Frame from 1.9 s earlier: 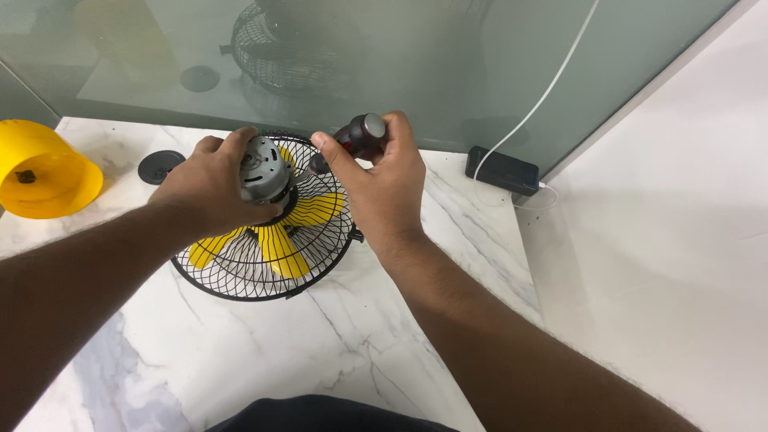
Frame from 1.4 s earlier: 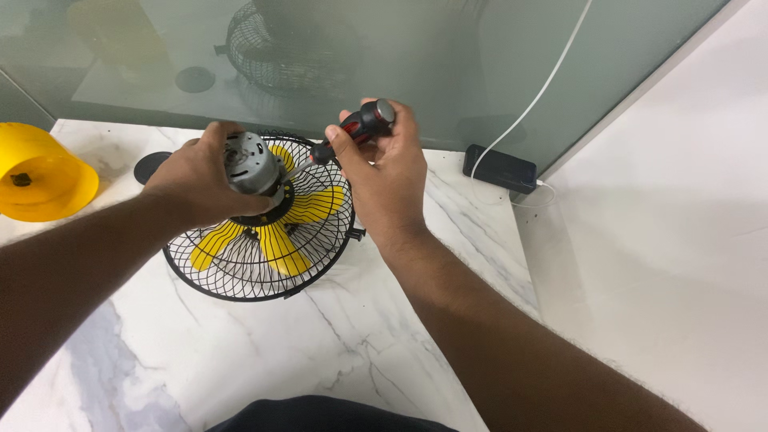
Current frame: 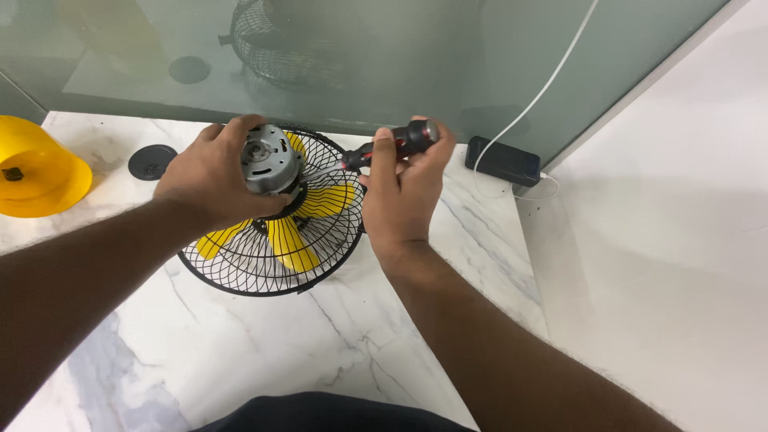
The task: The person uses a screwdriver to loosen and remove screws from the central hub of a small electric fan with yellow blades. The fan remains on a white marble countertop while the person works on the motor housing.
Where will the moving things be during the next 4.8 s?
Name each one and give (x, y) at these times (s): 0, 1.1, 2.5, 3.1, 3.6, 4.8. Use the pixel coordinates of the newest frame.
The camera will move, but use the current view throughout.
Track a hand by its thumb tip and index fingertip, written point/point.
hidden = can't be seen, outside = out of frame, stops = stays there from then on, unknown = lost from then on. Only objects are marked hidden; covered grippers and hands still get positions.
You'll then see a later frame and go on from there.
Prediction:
black and red screwdriver: (370, 152) (376, 163) (368, 161) (365, 152) (363, 184) (346, 159)
left hand: (284, 211)/(253, 122) (285, 211)/(257, 120) (258, 216)/(216, 188) (274, 247)/(215, 178) (250, 236)/(225, 175) (267, 195)/(219, 126)
right hand: (383, 133)/(414, 122) (389, 143)/(422, 139) (379, 140)/(406, 136) (368, 135)/(402, 120) (347, 178)/(371, 156) (354, 130)/(371, 128)

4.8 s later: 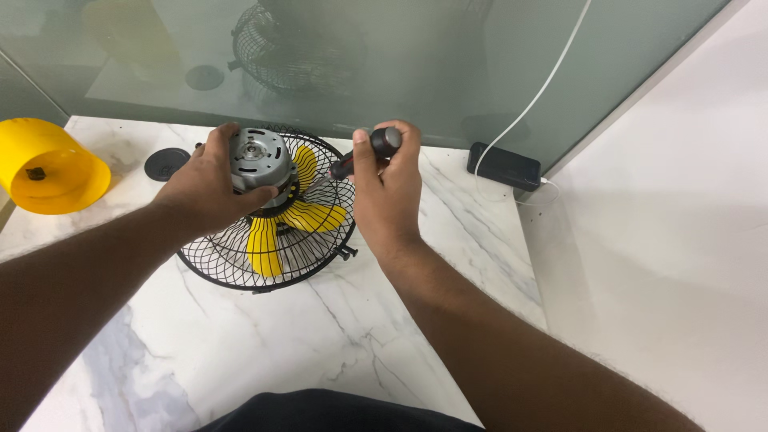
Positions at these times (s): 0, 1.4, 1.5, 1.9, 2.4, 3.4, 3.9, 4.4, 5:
right hand: (358, 133)/(374, 131) (355, 141)/(359, 115) (349, 127)/(364, 112) (363, 134)/(378, 105) (365, 127)/(378, 109) (379, 129)/(391, 113) (380, 126)/(383, 119) (375, 124)/(382, 125) (372, 122)/(394, 123)

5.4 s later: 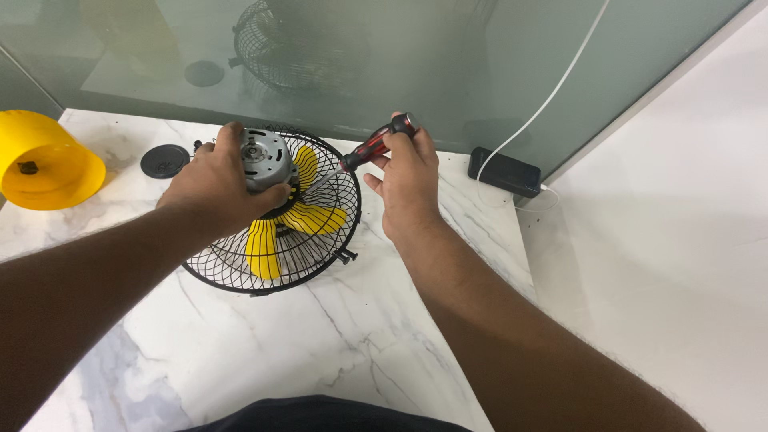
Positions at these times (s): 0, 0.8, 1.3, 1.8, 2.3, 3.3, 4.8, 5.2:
black and red screwdriver: (360, 155) (360, 156) (361, 154) (360, 154) (362, 159) (360, 155) (381, 142) (371, 138)
right hand: (389, 136)/(392, 120) (387, 135)/(399, 126) (389, 134)/(387, 130) (385, 133)/(385, 130) (383, 127)/(389, 137) (390, 131)/(393, 132) (416, 116)/(421, 122) (402, 112)/(410, 115)

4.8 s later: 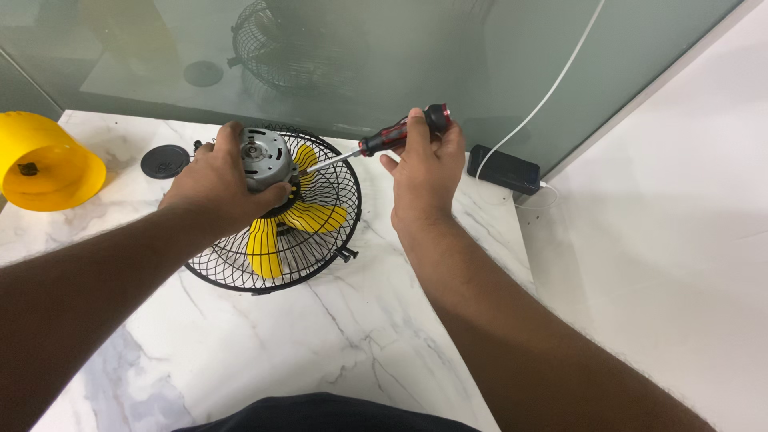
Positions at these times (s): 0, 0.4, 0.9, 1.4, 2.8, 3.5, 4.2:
black and red screwdriver: (379, 140) (370, 136) (354, 120) (362, 124) (367, 131) stops
right hand: (415, 114)/(420, 120) (401, 110)/(409, 113) (370, 97)/(405, 68) (383, 102)/(396, 90) (400, 103)/(402, 100) (406, 114)/(405, 109) (409, 112)/(419, 106)

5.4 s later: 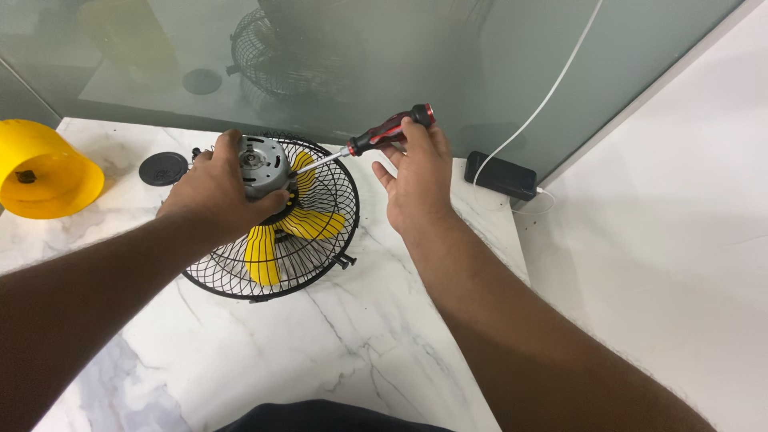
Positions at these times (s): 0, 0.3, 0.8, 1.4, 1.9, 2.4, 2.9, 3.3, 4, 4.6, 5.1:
black and red screwdriver: (366, 140) (366, 140) (366, 142) (368, 141) (368, 142) (368, 146) (366, 141) (355, 130) (348, 127) (353, 125) (355, 127)
right hand: (409, 119)/(406, 118) (410, 124)/(414, 120) (412, 125)/(415, 121) (409, 120)/(409, 120) (409, 124)/(410, 117) (400, 119)/(410, 124) (402, 124)/(410, 113) (377, 103)/(401, 95) (357, 103)/(387, 66) (377, 103)/(400, 83) (382, 95)/(404, 88)

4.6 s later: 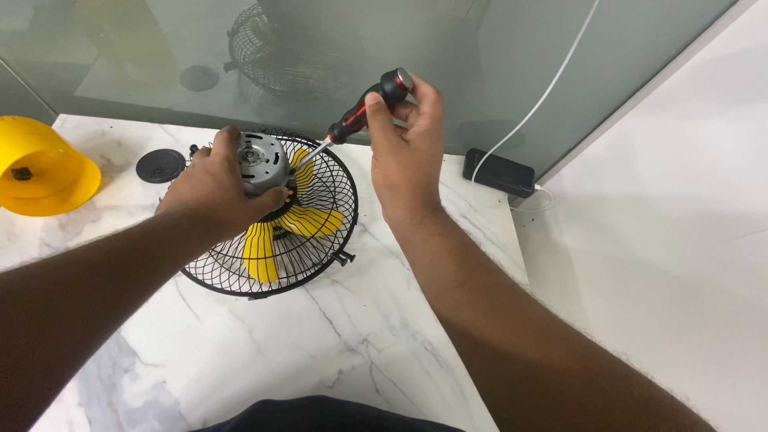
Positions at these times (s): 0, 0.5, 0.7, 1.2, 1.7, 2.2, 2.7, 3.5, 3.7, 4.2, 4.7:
black and red screwdriver: (350, 122) (353, 124) (351, 122) (352, 121) (358, 130) (360, 135) (357, 127) (360, 135) (358, 131) (362, 136) (363, 141)
left hand: (282, 197)/(227, 133) (285, 197)/(229, 132) (285, 198)/(229, 132) (282, 198)/(229, 136) (284, 199)/(228, 133) (284, 198)/(228, 134) (283, 199)/(229, 132) (283, 199)/(228, 131) (288, 207)/(227, 133) (275, 214)/(241, 130) (251, 209)/(285, 122)
right hand: (374, 100)/(397, 80) (380, 93)/(401, 85) (380, 97)/(393, 76) (385, 96)/(394, 85) (387, 99)/(404, 80) (391, 102)/(410, 87) (397, 107)/(419, 89) (392, 106)/(408, 111) (388, 102)/(399, 106) (396, 107)/(404, 109) (396, 114)/(395, 111)

